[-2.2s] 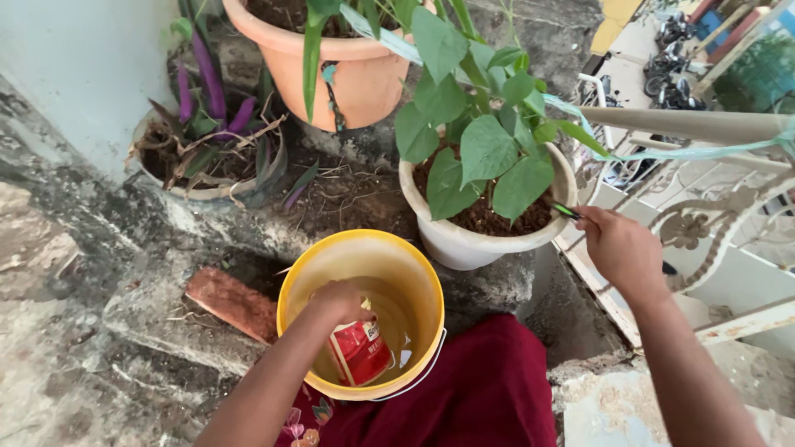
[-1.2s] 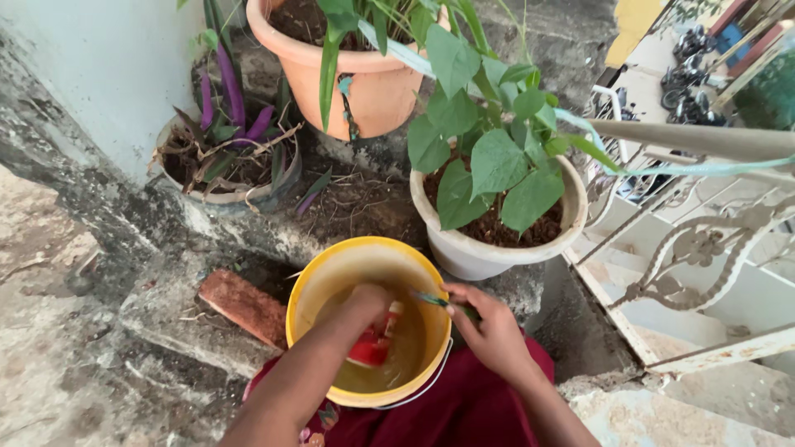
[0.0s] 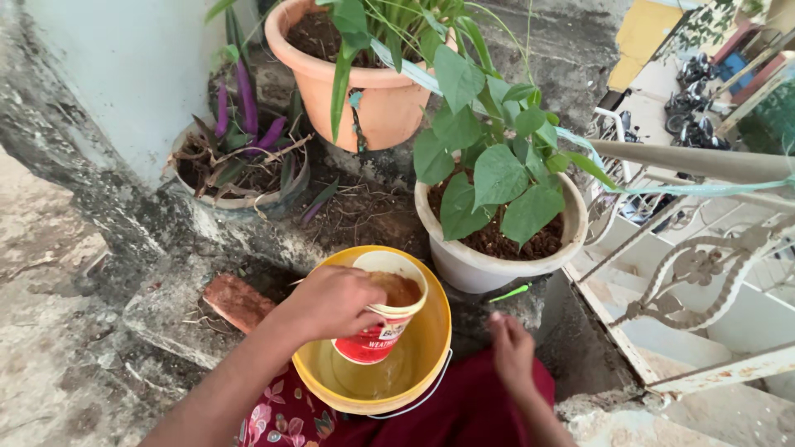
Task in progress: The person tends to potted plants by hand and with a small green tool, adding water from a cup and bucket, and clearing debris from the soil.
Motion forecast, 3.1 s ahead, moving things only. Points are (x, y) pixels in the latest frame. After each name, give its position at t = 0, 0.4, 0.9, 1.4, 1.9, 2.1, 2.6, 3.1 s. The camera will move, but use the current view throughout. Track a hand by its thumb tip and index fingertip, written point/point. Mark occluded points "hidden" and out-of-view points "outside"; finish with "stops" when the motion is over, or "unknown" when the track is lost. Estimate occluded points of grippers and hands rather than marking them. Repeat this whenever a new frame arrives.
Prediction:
red and white plastic cup: (379, 310) (355, 324) (334, 291) (428, 33) (479, 5) (480, 9) (480, 23) outside
left hand: (380, 321)/(369, 307) (398, 323)/(376, 292) (384, 283)/(362, 234) (428, 87)/(390, 60) (395, 120)/(359, 104) (365, 143)/(329, 130) (335, 176)/(302, 168) (336, 181)/(303, 172)
right hand: (494, 314)/(489, 317) (439, 272)/(421, 275) (425, 195)/(403, 193) outside (526, 56)/(548, 84) (493, 54)/(506, 86) (565, 72)/(568, 100) (517, 70)/(552, 93)

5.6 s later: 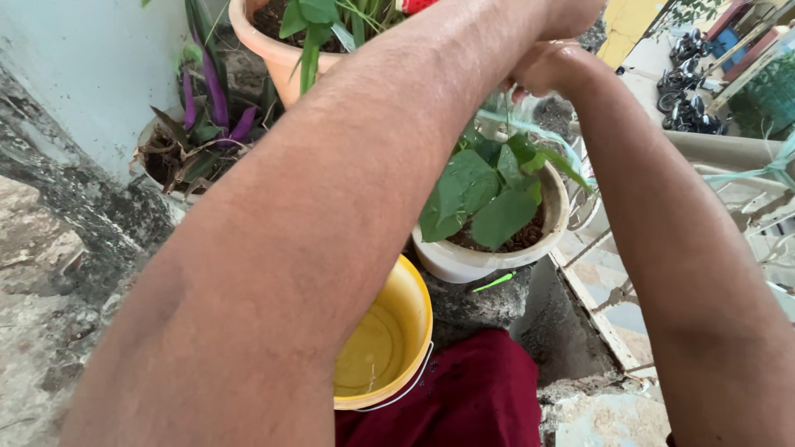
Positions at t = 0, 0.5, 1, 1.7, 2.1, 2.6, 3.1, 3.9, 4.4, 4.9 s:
red and white plastic cup: hidden hidden (394, 116) (329, 366) (317, 333) (339, 336) (346, 302) (332, 283) (337, 266) (366, 310)
small green tool: (492, 283) (492, 283) (492, 283) (492, 283) (492, 283) (492, 283) (492, 283) (396, 299) (374, 289) (398, 326)
right hand: (494, 70)/(501, 84) (517, 116)/(511, 120) (526, 119)/(517, 110) (493, 304)/(492, 276) (479, 311)/(474, 284) (502, 322)/(497, 291) (476, 303)/(469, 292) (420, 312)/(422, 298) (409, 306)/(405, 299) (427, 342)/(417, 335)

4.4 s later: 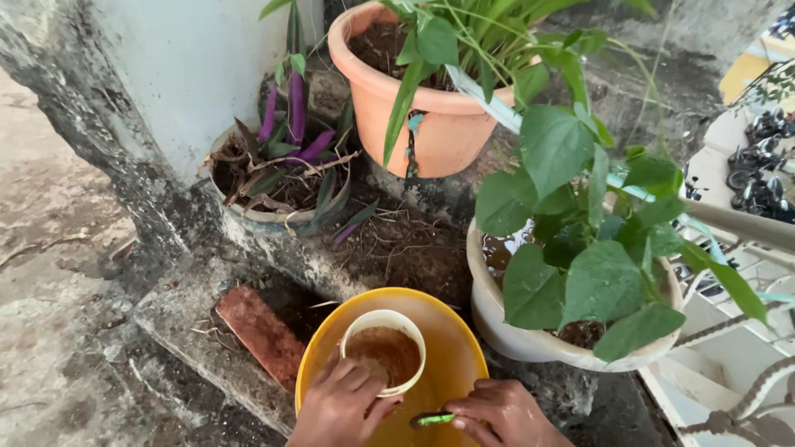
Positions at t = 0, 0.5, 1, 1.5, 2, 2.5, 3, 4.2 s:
red and white plastic cup: (383, 355) (405, 410) outside outside hidden outside (232, 13) outside
small green tool: (437, 418) outside outside outside outside outside (510, 183) hidden
left hand: (393, 402)/(381, 385) outside/(394, 442) outside outside unknown
right hand: (459, 421)/(454, 410) outside outside outside outside outside (506, 260)/(503, 235) (516, 96)/(514, 106)

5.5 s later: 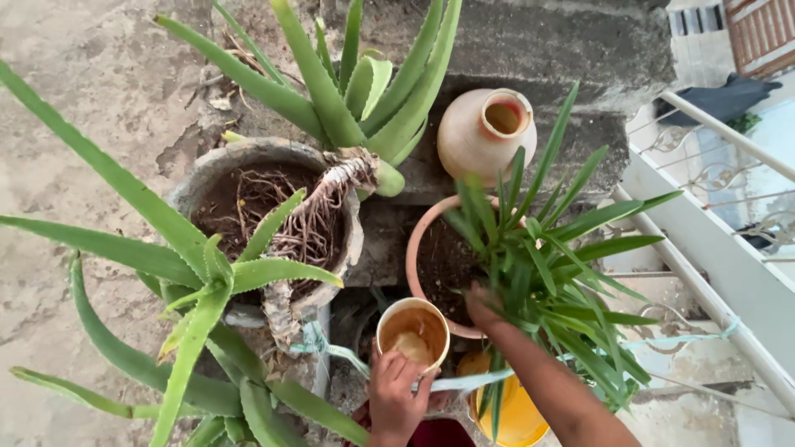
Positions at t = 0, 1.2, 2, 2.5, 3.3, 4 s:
red and white plastic cup: (412, 338) (410, 336) (410, 377) (452, 420) (485, 221) (472, 199)
small green tool: hidden hidden hidden (502, 354) (591, 231) (555, 223)
left hand: (434, 371)/(423, 368) (428, 373)/(417, 370) (421, 404)/(412, 403) outside/(457, 445) (554, 268)/(559, 236) (548, 229)/(544, 211)
right hand: (465, 290)/(465, 291) (451, 265)/(447, 248) (474, 301)/(478, 297) (520, 347)/(512, 340) (585, 243)/(579, 210) (561, 251)/(551, 246)

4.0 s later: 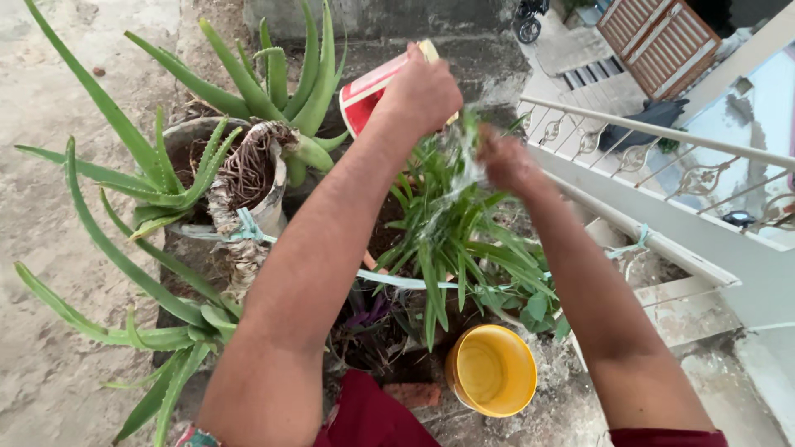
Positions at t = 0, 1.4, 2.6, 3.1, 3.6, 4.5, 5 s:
red and white plastic cup: (383, 94) (397, 51) (381, 84) (471, 330) (420, 390) (496, 348) (494, 369)
small green tool: (472, 130) (459, 118) (482, 160) (522, 320) (520, 421) outside outside
left hand: (440, 102)/(436, 94) (429, 91)/(435, 81) (423, 115)/(423, 99) (484, 372)/(465, 362) (433, 414)/(433, 409) (518, 368)/(523, 361) (523, 383)/(526, 379)
right hand: (481, 149)/(478, 153) (475, 124)/(471, 119) (502, 167)/(494, 163) (530, 336)/(529, 326) (518, 446)/(527, 424) outside outside

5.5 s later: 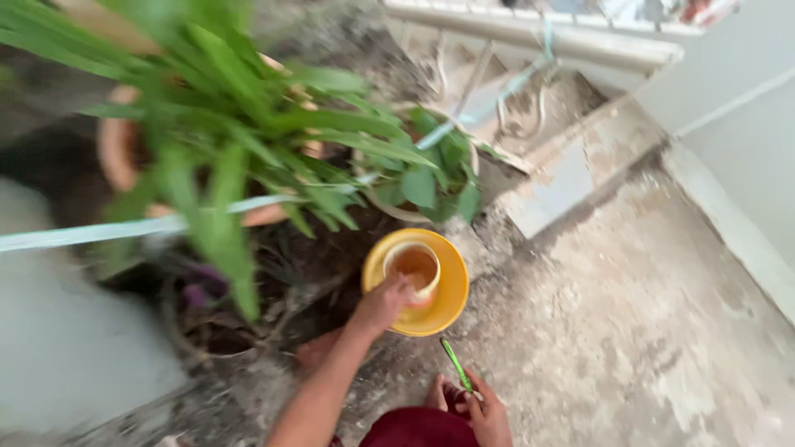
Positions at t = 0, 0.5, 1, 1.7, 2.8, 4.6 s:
red and white plastic cup: (411, 272) (282, 435) outside outside outside outside
small green tool: (457, 368) (379, 306) hidden hidden (134, 376) hidden
left hand: (407, 295)/(407, 286) (295, 433)/(303, 413) outside outside/(15, 429) outside outside
right hand: (466, 392)/(468, 367) (392, 340)/(374, 332) (173, 323)/(174, 312) (127, 320)/(128, 304) (147, 433)/(135, 391) outside

